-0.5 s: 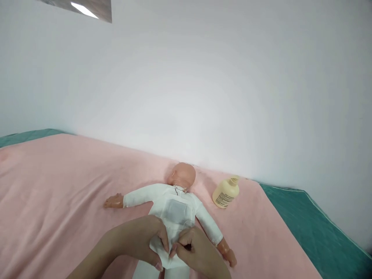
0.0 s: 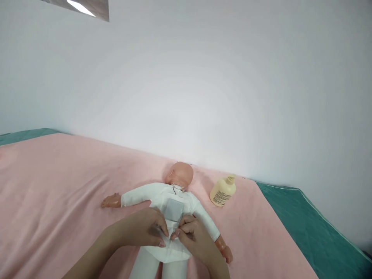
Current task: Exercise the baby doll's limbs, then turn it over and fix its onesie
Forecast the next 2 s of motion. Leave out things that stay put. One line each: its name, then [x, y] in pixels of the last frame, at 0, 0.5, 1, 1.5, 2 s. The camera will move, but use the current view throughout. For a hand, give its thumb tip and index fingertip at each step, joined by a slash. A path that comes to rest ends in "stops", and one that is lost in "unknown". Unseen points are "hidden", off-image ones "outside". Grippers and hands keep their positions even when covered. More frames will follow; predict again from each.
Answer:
right hand: [176, 229]/[170, 241] [178, 221]/[173, 231] [182, 213]/[176, 223] [180, 210]/[177, 201] [177, 210]/[177, 198]

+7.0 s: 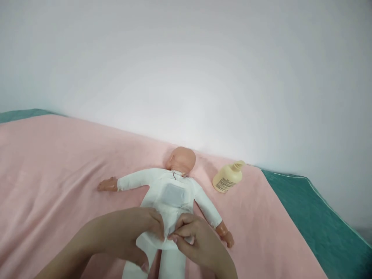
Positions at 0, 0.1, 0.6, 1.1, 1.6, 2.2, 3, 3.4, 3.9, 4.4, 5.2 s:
right hand: [174, 238]/[171, 249] [174, 237]/[172, 250] [177, 221]/[170, 231] [178, 211]/[173, 219] [181, 207]/[174, 211] [181, 194]/[178, 188] [179, 189]/[177, 182] [185, 191]/[180, 182] [189, 193]/[185, 185] [197, 199]/[189, 196] [174, 226]/[167, 237]

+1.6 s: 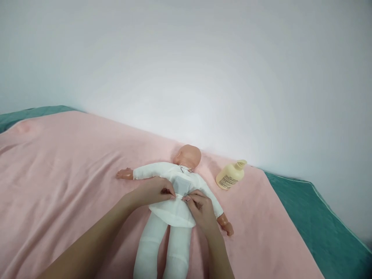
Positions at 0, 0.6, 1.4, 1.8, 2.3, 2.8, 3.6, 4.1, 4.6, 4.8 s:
left hand: [173, 194]/[174, 200] [180, 184]/[183, 177] [180, 183]/[182, 173] [215, 278]/outside unknown
right hand: [188, 196]/[182, 199] [188, 185]/[186, 181] [187, 182]/[184, 175] [191, 183]/[187, 176] [195, 185]/[191, 178] [203, 190]/[195, 187] [182, 211]/[176, 219] [184, 204]/[177, 208] [189, 199]/[181, 200] [192, 199]/[184, 198]

